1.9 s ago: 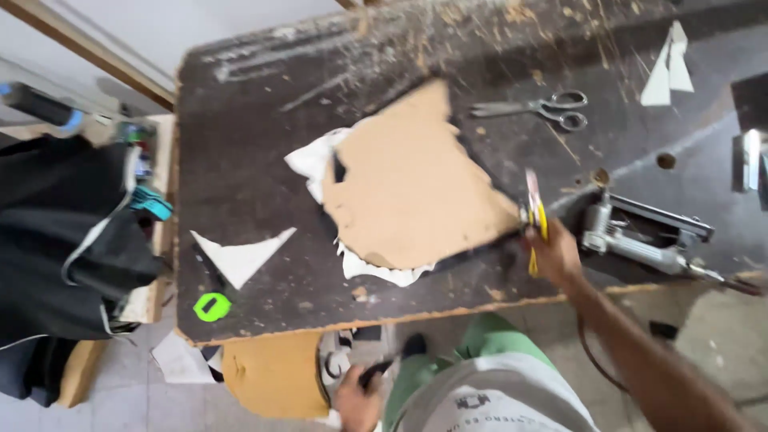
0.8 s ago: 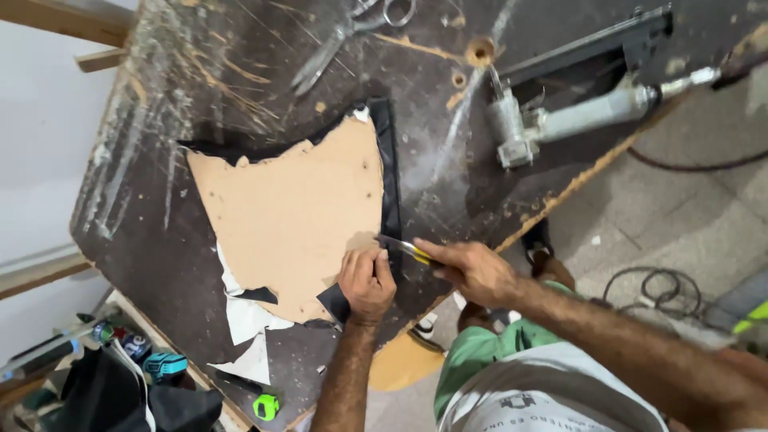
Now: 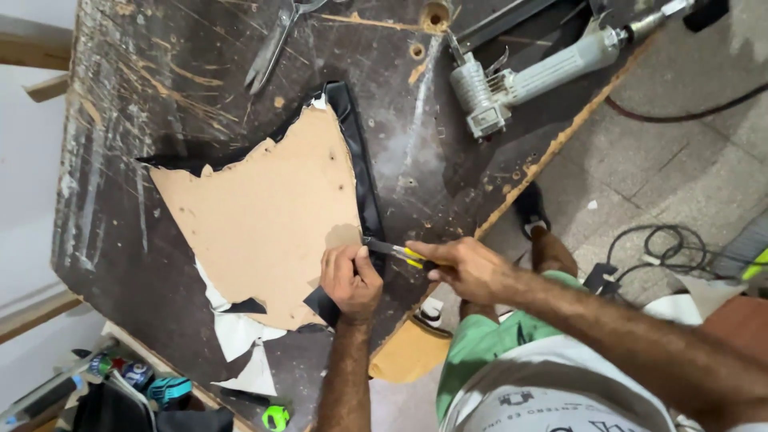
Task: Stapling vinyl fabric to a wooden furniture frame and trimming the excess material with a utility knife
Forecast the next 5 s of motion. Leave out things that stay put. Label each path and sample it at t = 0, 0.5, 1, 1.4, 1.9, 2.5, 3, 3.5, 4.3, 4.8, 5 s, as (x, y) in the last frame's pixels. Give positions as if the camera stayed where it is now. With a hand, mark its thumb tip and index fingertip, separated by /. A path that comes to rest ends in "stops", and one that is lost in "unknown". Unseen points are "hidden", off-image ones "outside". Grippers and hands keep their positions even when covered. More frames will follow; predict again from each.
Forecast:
wooden seat panel with black vinyl: (270, 222) (270, 222) (267, 213) (264, 207) (259, 206) (253, 226) (244, 245) (237, 278) (280, 302) (263, 185) (277, 190)
yellow utility knife: (408, 256) (409, 270) (399, 280) (386, 277) (383, 282) (366, 271) (354, 278) (342, 283) (326, 375) (440, 250) (462, 238)
triangular black vinyl offcut: (320, 305) (309, 315) (305, 313) (334, 286) (326, 265) (319, 234) (311, 229) (300, 214) (272, 134) (22, 255) (117, 208)
long white-backed vinyl offcut: (238, 326) (238, 326) (238, 326) (238, 326) (238, 326) hidden hidden hidden hidden (223, 320) (280, 323)
left hand: (363, 244)/(364, 251) (372, 252)/(368, 258) (355, 242)/(354, 254) (342, 220)/(340, 232) (336, 197)/(335, 211) (333, 174)/(329, 192) (327, 166)/(323, 183) (295, 152)/(290, 179) (115, 129)/(144, 139) (245, 310)/(251, 316) (322, 302)/(333, 308)
right hand: (423, 272)/(402, 240) (416, 287)/(395, 254) (404, 297)/(384, 262) (400, 297)/(382, 262) (391, 300)/(377, 264) (375, 293)/(365, 258) (364, 302)/(354, 268) (352, 309)/(342, 266) (348, 362)/(317, 348) (443, 274)/(437, 246) (462, 257)/(458, 230)

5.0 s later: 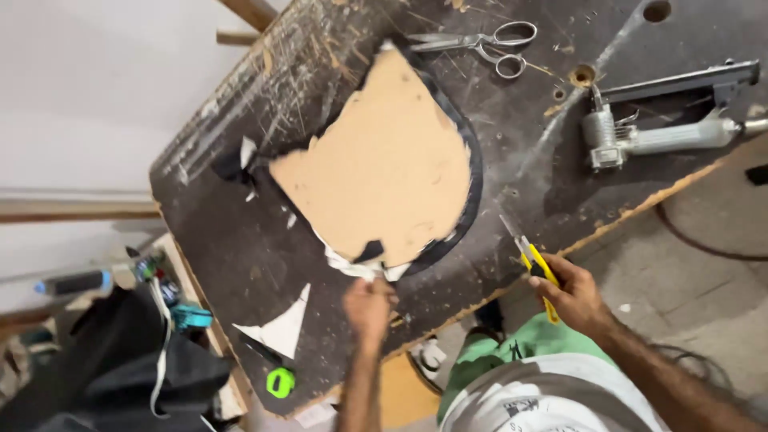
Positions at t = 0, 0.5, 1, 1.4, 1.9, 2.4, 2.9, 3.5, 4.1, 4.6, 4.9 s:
wooden seat panel with black vinyl: (382, 168) (388, 180) (406, 171) (398, 172) (411, 166) (410, 167) (411, 157) (402, 156) (405, 158) (403, 165) (383, 184)
yellow utility knife: (535, 262) (570, 247) (562, 244) (536, 228) (516, 229) (495, 242) (488, 242) (472, 272) (449, 274) (421, 272) (397, 285)
long white-backed vinyl offcut: (364, 264) (462, 246) (466, 254) (466, 225) (471, 226) (454, 229) (453, 222) (439, 217) (436, 199) (442, 184) (439, 186)
left hand: (381, 277)/(388, 286) (434, 248)/(430, 245) (472, 251)/(440, 235) (473, 211)/(466, 214) (478, 207)/(476, 215) (478, 205)/(471, 216) (481, 196)/(479, 203) (471, 163)/(472, 172) (488, 125)/(488, 138) (504, 110)/(499, 124) (507, 126)/(495, 143)
right hand: (531, 278)/(533, 255) (567, 268)/(569, 242) (555, 262)/(548, 234) (527, 251)/(520, 212) (508, 253)/(499, 217) (496, 270)/(487, 232) (485, 267)/(480, 232) (460, 284)/(462, 250) (442, 287)/(445, 255) (413, 284)/(425, 250) (390, 300)/(404, 269)

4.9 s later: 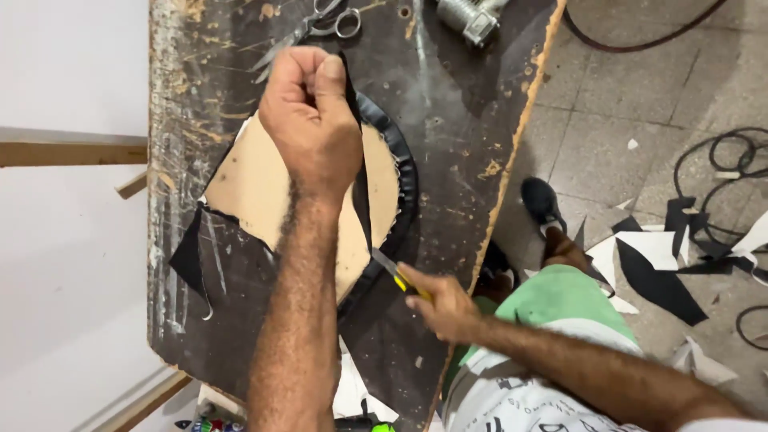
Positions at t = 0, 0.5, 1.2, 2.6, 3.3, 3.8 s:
wooden seat panel with black vinyl: (288, 204) (256, 246) (333, 175) (326, 197) (323, 199) (320, 194)
yellow utility knife: (402, 280) (417, 305) (421, 263) (388, 54) stops
pneumatic staple gun: (470, 16) (470, 16) (470, 16) (470, 16) outside (579, 159)
long white-backed vinyl offcut: (360, 168) (210, 89) (245, 410) stops
left hand: (331, 63)/(338, 87) (46, 317)/(79, 326) (339, 315)/(334, 313) (470, 197)/(412, 142) (478, 180)/(415, 151) (461, 169)/(415, 150)
right hand: (409, 297)/(400, 261) (435, 314)/(411, 287) (449, 274)/(426, 244) (461, 179)/(470, 178) (528, 23)/outside (544, 135)/(552, 155)

